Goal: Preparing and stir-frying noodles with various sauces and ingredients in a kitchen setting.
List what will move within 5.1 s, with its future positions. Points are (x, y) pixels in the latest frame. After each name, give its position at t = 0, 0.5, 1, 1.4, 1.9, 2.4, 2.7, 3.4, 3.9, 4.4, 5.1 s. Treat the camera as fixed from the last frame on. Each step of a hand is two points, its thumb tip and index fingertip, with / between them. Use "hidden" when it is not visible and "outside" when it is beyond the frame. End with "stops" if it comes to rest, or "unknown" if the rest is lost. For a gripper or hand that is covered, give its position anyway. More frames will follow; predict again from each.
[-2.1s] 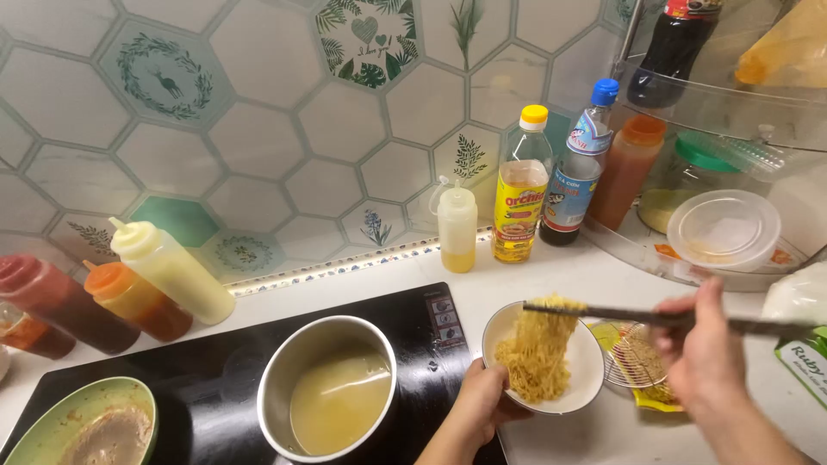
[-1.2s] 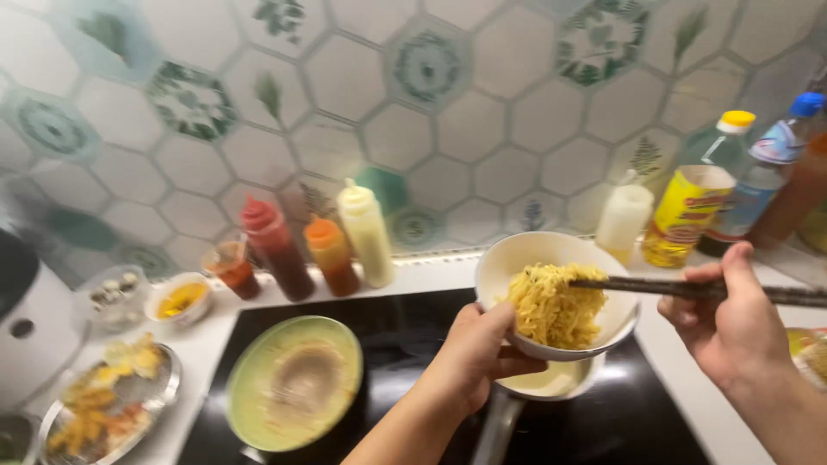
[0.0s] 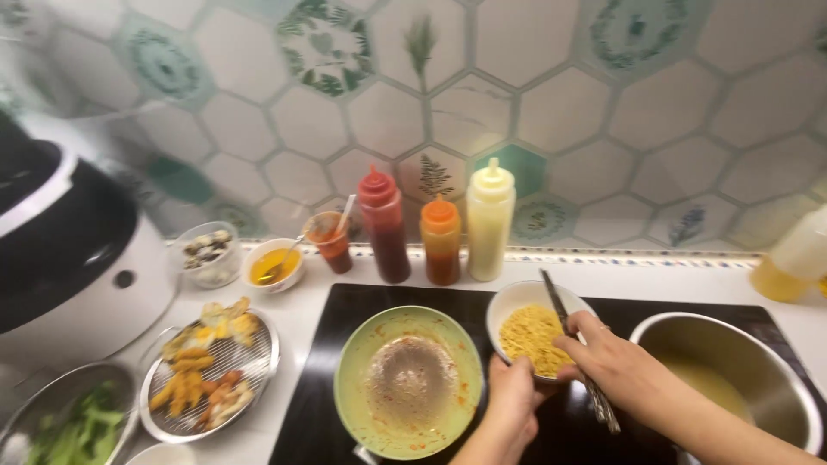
cooked yellow noodles: (534, 338) (537, 321) stops
pair of dark chopsticks: (579, 351) (570, 331) (511, 323) stops
plastic cup of chili paste: (331, 242) (331, 242) (312, 226) (281, 268) (306, 297) (326, 300) (315, 286) (326, 303) (344, 311) (320, 288) (329, 276)
white plastic spoon: (344, 217) (344, 217) (344, 217) (371, 269) (381, 309) (414, 303) (441, 321) (475, 323) (392, 313) (435, 334) (366, 294)
left hand: (531, 355)/(531, 335) (386, 292)/(362, 272) (345, 227)/(311, 219) (328, 282)/(297, 246) (346, 321)/(318, 267) (363, 322)/(332, 271) (342, 309)/(315, 260) (350, 330)/(331, 273) (363, 341)/(351, 283) (340, 316)/(319, 262) (345, 296)/(327, 252)
right hand: (561, 374)/(556, 339) (604, 364)/(556, 314) (398, 328)/(399, 314) (344, 264)/(344, 258) (364, 312)/(357, 307) (436, 312)/(426, 305) (478, 334)/(463, 329) (519, 324)/(503, 321) (392, 315)/(384, 309) (473, 348)/(458, 343) (360, 297)/(364, 260)

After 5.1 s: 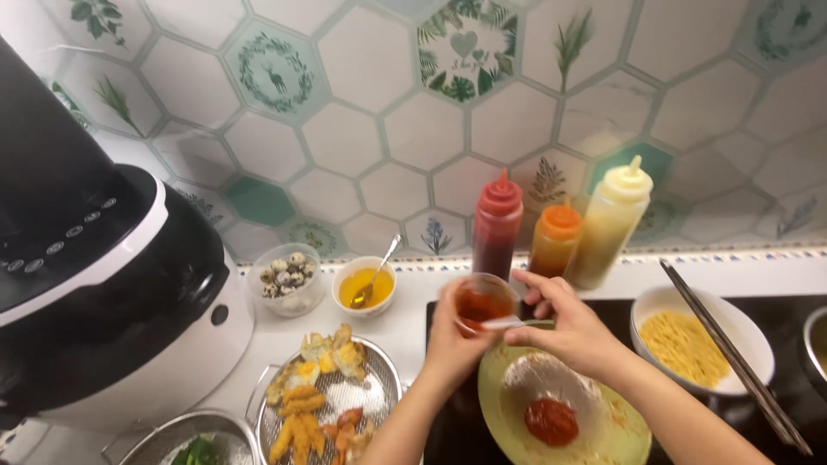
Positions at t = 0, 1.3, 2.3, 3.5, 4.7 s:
plastic cup of chili paste: (483, 305) (427, 263) stops
white plastic spoon: (514, 323) (446, 254) stops
red squeeze bottle: (498, 227) (586, 288) (630, 324) (624, 316) (499, 243)
left hand: (502, 327)/(470, 278) (587, 366)/(565, 321) (631, 412)/(604, 343) (528, 338)/(535, 302) (496, 281)/(477, 284)
right hand: (518, 326)/(512, 284) (568, 309)/(589, 246) (604, 364)/(600, 312) (660, 279)/(640, 280) (632, 229)/(599, 231)

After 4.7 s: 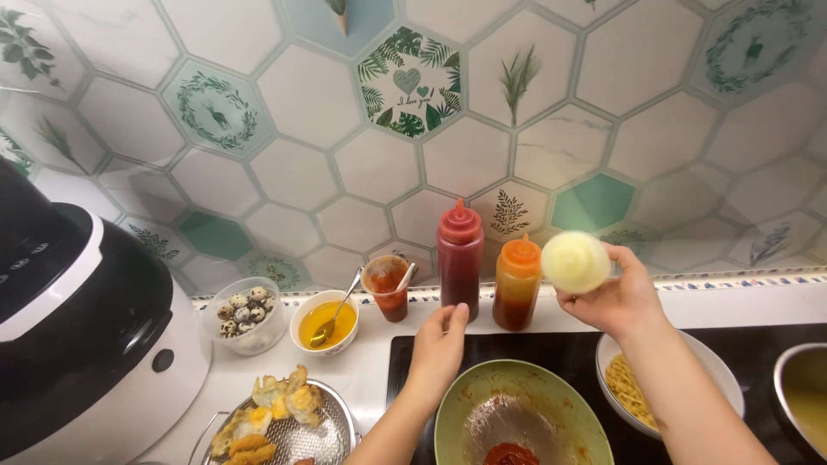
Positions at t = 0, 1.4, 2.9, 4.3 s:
mayonnaise squeeze bottle: (576, 264) outside outside (595, 253)
left hand: (464, 306)/(448, 307) (585, 447)/(564, 394) outside/(574, 389) outside
right hand: (603, 248)/(572, 250) (545, 393)/(550, 350) (572, 384)/(559, 349) (595, 267)/(566, 274)

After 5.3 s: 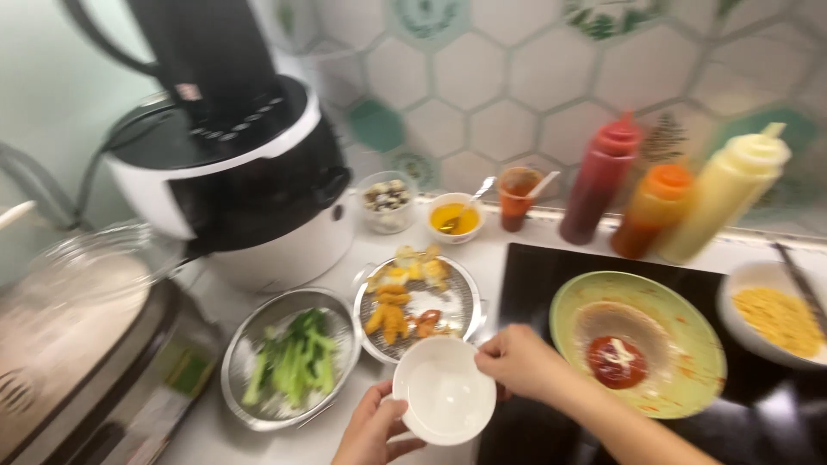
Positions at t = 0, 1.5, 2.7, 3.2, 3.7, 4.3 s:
pair of dark chopsticks: (804, 289) (819, 313) (720, 326) (697, 303) (706, 318) (698, 311)
small white bowl: (443, 390) (588, 288) (468, 342) (381, 402) (397, 386) (397, 386)
left hand: (402, 399)/(405, 386) (567, 287)/(552, 268) (427, 340)/(439, 335) (344, 406)/(357, 398) (436, 415)/(430, 395) (559, 429)/(545, 446)
right hand: (474, 357)/(481, 377) (804, 301)/(789, 291) (662, 328)/(669, 329) (648, 308)/(671, 312) (649, 325)/(655, 320) (643, 315)/(653, 320)

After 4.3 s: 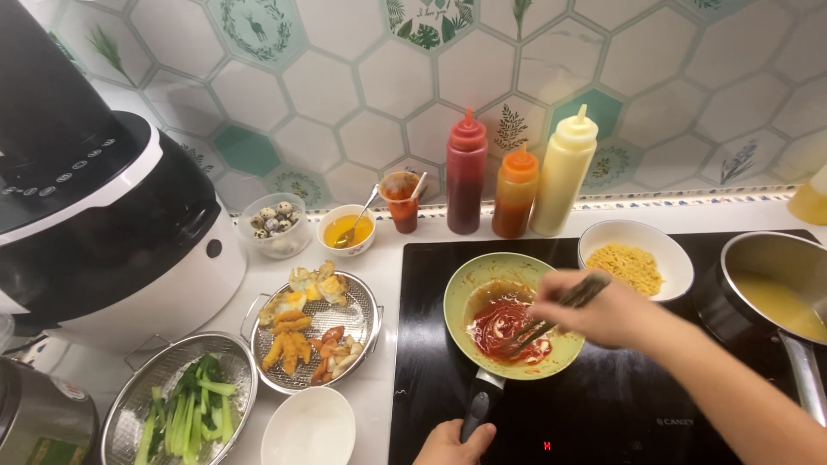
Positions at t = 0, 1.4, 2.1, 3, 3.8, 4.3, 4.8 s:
pair of dark chopsticks: (558, 311) (553, 306) (545, 304) (579, 300) (571, 292) (558, 310) (609, 298)
handful of seafood and sausage pieces: (342, 357) (342, 357) (342, 357) (351, 345) (352, 338) (339, 329) (518, 294)
left hand: (491, 429)/(482, 450) (450, 411)/(434, 406) (324, 365)/(341, 330) (358, 366)/(351, 326) (354, 355)/(367, 328) (339, 344)/(347, 327) (515, 305)/(523, 293)
right hand: (532, 312)/(543, 313) (520, 310)/(529, 303) (511, 305)/(520, 305) (554, 305)/(559, 302) (536, 292)/(551, 295) (530, 311)/(542, 309) (582, 293)/(595, 296)

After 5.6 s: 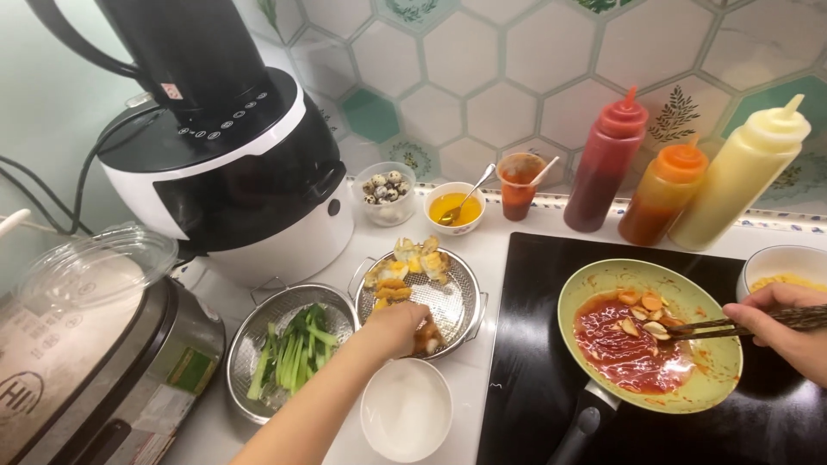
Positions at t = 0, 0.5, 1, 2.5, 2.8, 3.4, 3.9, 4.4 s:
pair of dark chopsticks: (752, 324) (763, 337) (737, 325) (555, 321) (558, 322) (550, 320) stops
handful of sausage pieces: (425, 336) hidden hidden (650, 303) stops
left hand: (425, 346)/(428, 322) (443, 340)/(439, 323) (468, 316)/(470, 308) (587, 320)/(581, 318) (593, 322)/(588, 319) (583, 318)/(578, 318) stops
right hand: (731, 310)/(738, 311) (729, 323)/(735, 327) (700, 313)/(709, 314) outside outside outside outside outside

